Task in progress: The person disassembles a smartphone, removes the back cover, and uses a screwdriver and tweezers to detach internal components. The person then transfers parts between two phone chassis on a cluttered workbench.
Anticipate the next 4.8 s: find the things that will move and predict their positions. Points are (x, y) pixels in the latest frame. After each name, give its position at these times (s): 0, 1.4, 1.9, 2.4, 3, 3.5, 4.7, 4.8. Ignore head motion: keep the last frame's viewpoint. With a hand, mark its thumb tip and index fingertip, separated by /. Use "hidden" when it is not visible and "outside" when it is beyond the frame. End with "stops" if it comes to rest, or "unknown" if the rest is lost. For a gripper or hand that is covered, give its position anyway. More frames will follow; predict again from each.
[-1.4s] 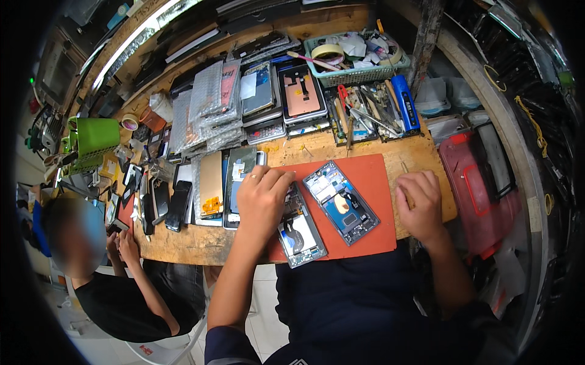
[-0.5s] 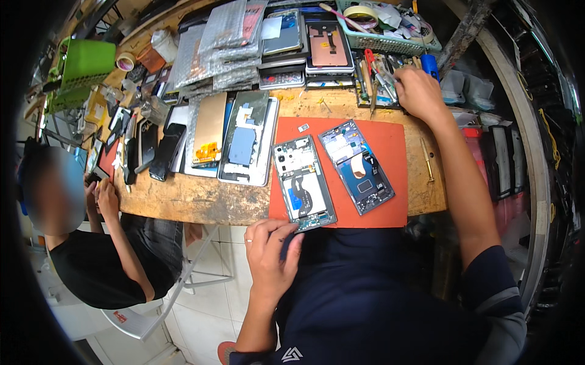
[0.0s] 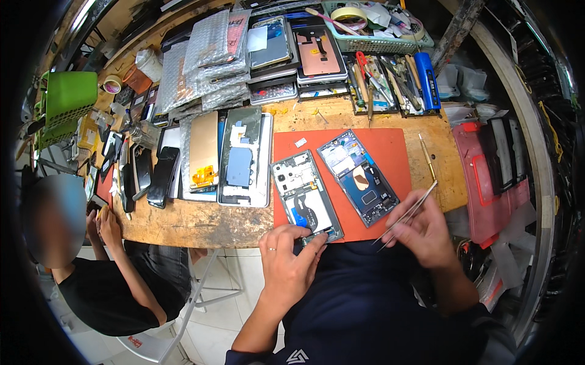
opened phone chassis with white battery and cameras: (306, 198) (304, 225) (320, 216) stops
silver metal tweezers: (407, 215) (400, 249) (356, 265) (331, 263) (326, 266) (314, 267) (370, 260) (370, 258)
black flex cable with small teal circuit board: (305, 210) (293, 232) (307, 223) (304, 225) (307, 224) stops
left hand: (318, 251)/(322, 237) (294, 275)/(272, 242) (301, 264)/(269, 219) (289, 252)/(269, 211) (286, 249)/(265, 203) (286, 251)/(263, 204) (283, 252)/(274, 228) (283, 252)/(276, 229)
right hand: (396, 223)/(402, 203) (372, 250)/(390, 245) (342, 269)/(344, 262) (317, 261)/(318, 257) (313, 262)/(312, 257) (313, 270)/(303, 266) (358, 258)/(355, 253) (358, 255)/(355, 250)

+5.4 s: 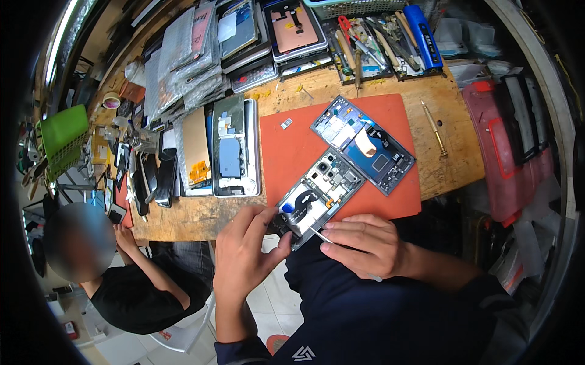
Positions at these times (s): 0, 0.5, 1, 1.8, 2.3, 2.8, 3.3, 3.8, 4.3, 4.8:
silver metal tweezers: (336, 246) (479, 212) (407, 67) hidden hidden hidden hidden hidden hidden hidden
left hand: (283, 237)/(273, 212) (293, 224)/(279, 204) (305, 191)/(307, 184) (313, 193)/(309, 188) (261, 201)/(262, 176) (226, 175)/(220, 161) (307, 193)/(308, 181) (304, 201)/(308, 191) (309, 190)/(311, 183) (380, 285)/(390, 279)
right hand: (339, 251)/(326, 246) (459, 216)/(450, 192) (415, 75)/(419, 66) (404, 57)/(404, 52) (357, 69)/(356, 66) (385, 63)/(391, 60) (403, 60)/(403, 55) (403, 60)/(403, 56) (402, 61)/(403, 56) (397, 70)/(398, 66)

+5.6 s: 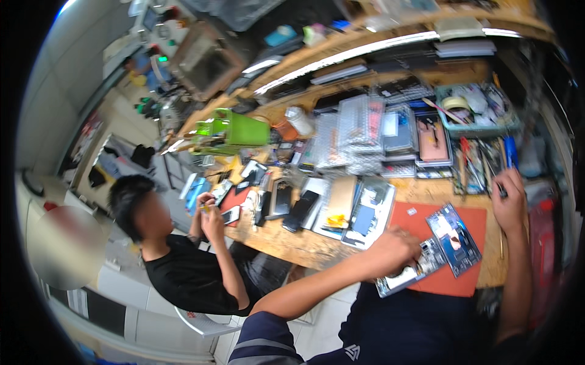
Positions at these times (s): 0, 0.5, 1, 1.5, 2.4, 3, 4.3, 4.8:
opened phone chassis with white battery and cameras: (411, 271) (413, 266) (412, 265) (409, 269) (407, 264) (407, 264) (398, 265) (402, 265)
black flex cable with small teal circuit board: hidden hidden hidden hidden (388, 260) (383, 268) (472, 180) (472, 180)
left hand: (411, 267)/(412, 261) (411, 259)/(409, 258) (414, 256)/(414, 253) (409, 267)/(407, 262) (373, 250)/(368, 241) (345, 270)/(345, 266) (372, 291)/(374, 289) (388, 300)/(390, 292)
right hand: (497, 184)/(498, 182) (495, 184)/(496, 181) (494, 183)/(495, 182) (492, 185)/(493, 184) (406, 271)/(407, 268) (392, 292)/(398, 285) (503, 188)/(504, 182) (494, 164)/(496, 158)

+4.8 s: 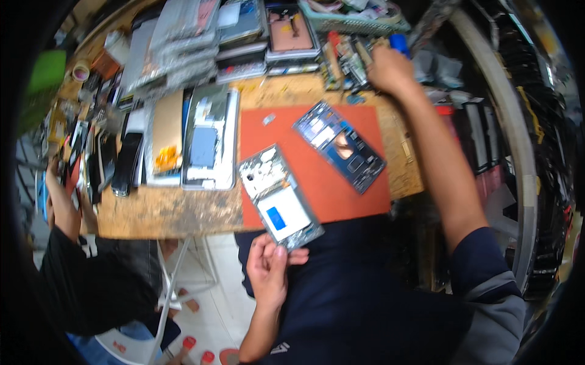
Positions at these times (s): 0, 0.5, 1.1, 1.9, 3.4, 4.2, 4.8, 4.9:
opened phone chassis with white battery and cameras: (279, 198) (273, 203) (282, 202) (288, 202) (284, 199) (281, 195) (268, 182) (270, 180)
silver metal tweezers: hidden hidden (441, 138) (358, 271) (360, 266) (347, 272) (416, 174) (418, 165)
left hand: (279, 247)/(276, 234) (284, 247)/(279, 236) (295, 255)/(287, 249) (278, 245)/(283, 231) (305, 238)/(294, 238) (316, 240)/(297, 244) (267, 231)/(255, 227) (264, 235)/(254, 234)
right hand: (374, 66)/(375, 62) (375, 60)/(377, 51) (414, 138)/(430, 138) (324, 274)/(349, 262) (331, 258)/(342, 250) (325, 256)/(337, 253) (391, 170)/(395, 175) (394, 163)/(399, 167)

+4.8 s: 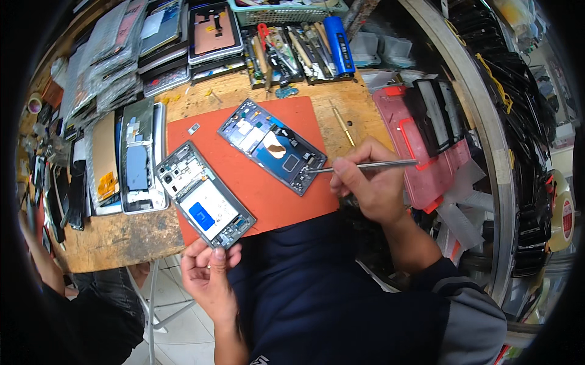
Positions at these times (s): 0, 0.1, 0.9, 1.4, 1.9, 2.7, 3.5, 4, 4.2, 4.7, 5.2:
silver metal tweezers: (364, 166) (366, 155) (353, 168) (355, 163) (360, 153) (359, 157) (351, 146) (346, 146) (343, 147) (342, 150) (342, 154)
left hand: (214, 247)/(203, 244) (212, 252)/(202, 251) (302, 221)/(300, 203) (303, 224)/(307, 203) (317, 216)/(314, 207) (319, 217)/(315, 208) (317, 218)/(315, 198) stops
right hand: (333, 167)/(340, 170) (337, 158)/(345, 161) (321, 178)/(331, 180) (328, 173)/(339, 173) (342, 160)/(357, 165) (341, 169)/(354, 169) (324, 169)/(339, 166) (316, 170)/(333, 166) (315, 171)/(332, 167) stops

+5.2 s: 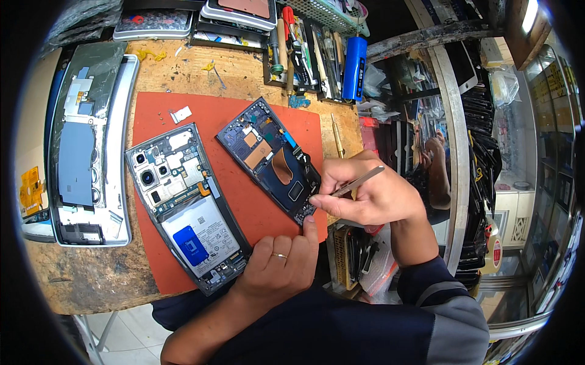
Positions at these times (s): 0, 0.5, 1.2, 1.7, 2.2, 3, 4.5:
silver metal tweezers: (348, 187) (355, 190) (354, 197) (380, 134) (330, 152) (317, 146) (275, 268)
left hand: (304, 244)/(304, 222) (301, 238)/(302, 223) (303, 222)/(297, 232) (293, 226)/(293, 221) (281, 223)/(286, 215) (137, 293)/(140, 299) (200, 290)/(188, 318)
right hand: (316, 204)/(334, 200) (320, 201)/(334, 200) (321, 208)/(337, 207) (368, 138)/(363, 148) (323, 164)/(328, 156) (319, 158)/(324, 146) (243, 281)/(251, 274)

